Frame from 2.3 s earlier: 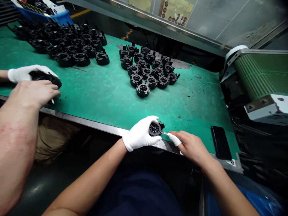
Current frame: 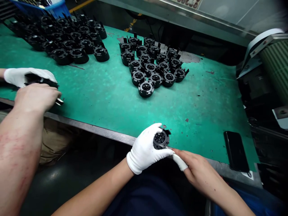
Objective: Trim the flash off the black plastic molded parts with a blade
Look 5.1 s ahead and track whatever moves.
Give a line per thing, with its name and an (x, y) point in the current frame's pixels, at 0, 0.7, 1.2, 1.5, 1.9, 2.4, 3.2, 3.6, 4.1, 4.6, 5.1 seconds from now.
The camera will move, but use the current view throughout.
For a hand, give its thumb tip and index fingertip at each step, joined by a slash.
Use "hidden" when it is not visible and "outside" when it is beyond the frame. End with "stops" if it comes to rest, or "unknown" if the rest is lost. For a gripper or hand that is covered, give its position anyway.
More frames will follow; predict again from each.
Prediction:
black round molded part: (161, 139) (162, 139) (162, 139) (162, 140) (157, 137) (150, 140) (152, 139) (153, 139) (154, 134) stops
metal trimming blade: (170, 149) (168, 147) (170, 149) (170, 147) (174, 146) (163, 143) (162, 138) (160, 135) (166, 143) (164, 145) (163, 142)
left hand: (174, 154)/(166, 134) (174, 153)/(165, 131) (174, 156)/(164, 134) (174, 155)/(164, 134) (157, 145)/(159, 122) (161, 153)/(146, 124) (158, 146)/(148, 125) (158, 144)/(148, 125) (160, 147)/(155, 119) stops
right hand: (184, 162)/(170, 150) (183, 160)/(169, 147) (183, 162)/(171, 149) (183, 159)/(170, 148) (190, 159)/(175, 148) (178, 149)/(167, 141) (171, 145)/(164, 137) (171, 144)/(164, 136) (178, 154)/(167, 143) (177, 155)/(164, 144) (176, 149)/(162, 144)

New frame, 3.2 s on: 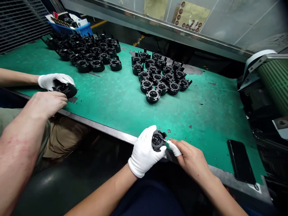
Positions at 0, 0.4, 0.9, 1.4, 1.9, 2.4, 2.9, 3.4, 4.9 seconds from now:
black round molded part: (158, 141) (159, 140) (160, 136) (161, 136) (160, 137) (158, 135) (157, 136) (157, 136) (148, 132)
metal trimming blade: (166, 142) (165, 138) (171, 146) (169, 148) (168, 145) (172, 144) (157, 163) (159, 158) (162, 139)
left hand: (163, 148)/(155, 127) (164, 146)/(155, 127) (165, 148)/(161, 123) (166, 148)/(163, 123) (166, 148)/(163, 123) (167, 147)/(154, 124) (164, 146)/(155, 125) (165, 146)/(155, 127) (154, 139)/(147, 119)
right hand: (175, 148)/(169, 141) (176, 147)/(169, 139) (182, 157)/(171, 146) (181, 159)/(168, 148) (180, 152)/(167, 147) (175, 156)/(167, 151) (159, 173)/(153, 172) (165, 163)/(160, 173) (173, 143)/(165, 135)

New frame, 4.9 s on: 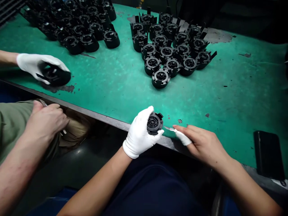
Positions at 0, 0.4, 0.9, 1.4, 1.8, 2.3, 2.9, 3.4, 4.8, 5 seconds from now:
black round molded part: (154, 123) (154, 123) (161, 147) (169, 149) (170, 147) (170, 145) (170, 146) (166, 154) (157, 145) (157, 145)
metal trimming blade: (171, 130) (170, 126) (177, 153) (183, 156) (174, 150) (172, 145) (182, 160) (179, 148) (164, 146) (165, 146)
left hand: (162, 130)/(153, 108) (162, 131)/(153, 108) (161, 141)/(159, 118) (174, 154)/(170, 140) (173, 152)/(169, 138) (172, 154)/(169, 138) (173, 153)/(170, 139) (168, 161)/(170, 139) (162, 148)/(164, 148) (161, 149)/(164, 147)
right hand: (184, 135)/(175, 125) (182, 133)/(173, 124) (168, 160)/(169, 136) (184, 165)/(174, 153) (178, 158)/(168, 150) (176, 152)/(166, 149) (175, 158)/(174, 147) (178, 159)/(165, 152) (166, 152)/(159, 145) (166, 152)/(159, 147)

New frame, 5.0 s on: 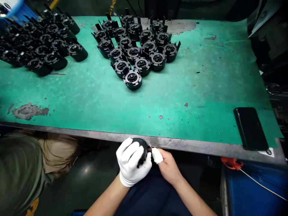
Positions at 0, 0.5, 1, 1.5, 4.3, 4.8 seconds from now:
left hand: (146, 152)/(145, 151) (146, 152)/(145, 151) (149, 157)/(151, 155) (152, 156)/(154, 155) unknown

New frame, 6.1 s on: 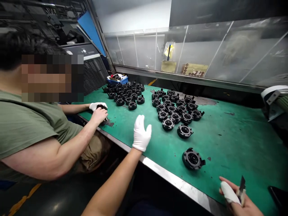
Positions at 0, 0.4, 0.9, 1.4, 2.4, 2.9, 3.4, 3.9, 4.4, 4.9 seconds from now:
metal trimming blade: (222, 179) (230, 192) (210, 177) (226, 170) (216, 145) (196, 162) (184, 158) (191, 163) (184, 169) (185, 169)
black round molded part: (193, 159) (198, 157) (195, 163) (186, 158) (184, 156) (172, 155) (172, 154) (174, 160) (177, 161) (177, 161)
left hand: (151, 126)/(145, 117) (204, 173)/(194, 142) (198, 176)/(196, 150) (179, 158)/(186, 145) (192, 170)/(183, 143) (170, 152)/(166, 138) (178, 162)/(169, 141) (178, 173)/(177, 146) (188, 175)/(177, 148) (188, 176)/(178, 149)

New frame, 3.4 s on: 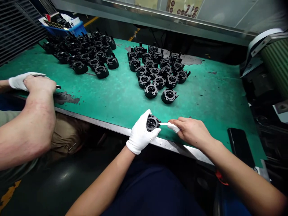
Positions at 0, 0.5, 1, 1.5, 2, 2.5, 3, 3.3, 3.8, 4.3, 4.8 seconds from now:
metal trimming blade: (165, 124) (171, 128) (165, 134) (166, 133) (165, 133) (174, 129) (163, 131) (162, 131) (164, 132) (163, 129) (170, 131)
black round molded part: (152, 124) (155, 129) (158, 129) (158, 129) stops
left hand: (158, 129)/(149, 111) (158, 140)/(157, 114) (168, 139)/(158, 117) (168, 140)/(158, 117) (169, 139)/(158, 118) (169, 139)/(161, 118) (170, 142)/(159, 115) stops
right hand: (183, 125)/(174, 120) (183, 136)/(172, 128) (177, 142)/(169, 133) (177, 142)/(170, 133) (181, 145)/(171, 133) (181, 141)/(175, 132) (173, 137)/(167, 132) (173, 136)/(167, 131) (176, 137)/(170, 132) (177, 134)/(170, 129) (178, 142)/(171, 139)

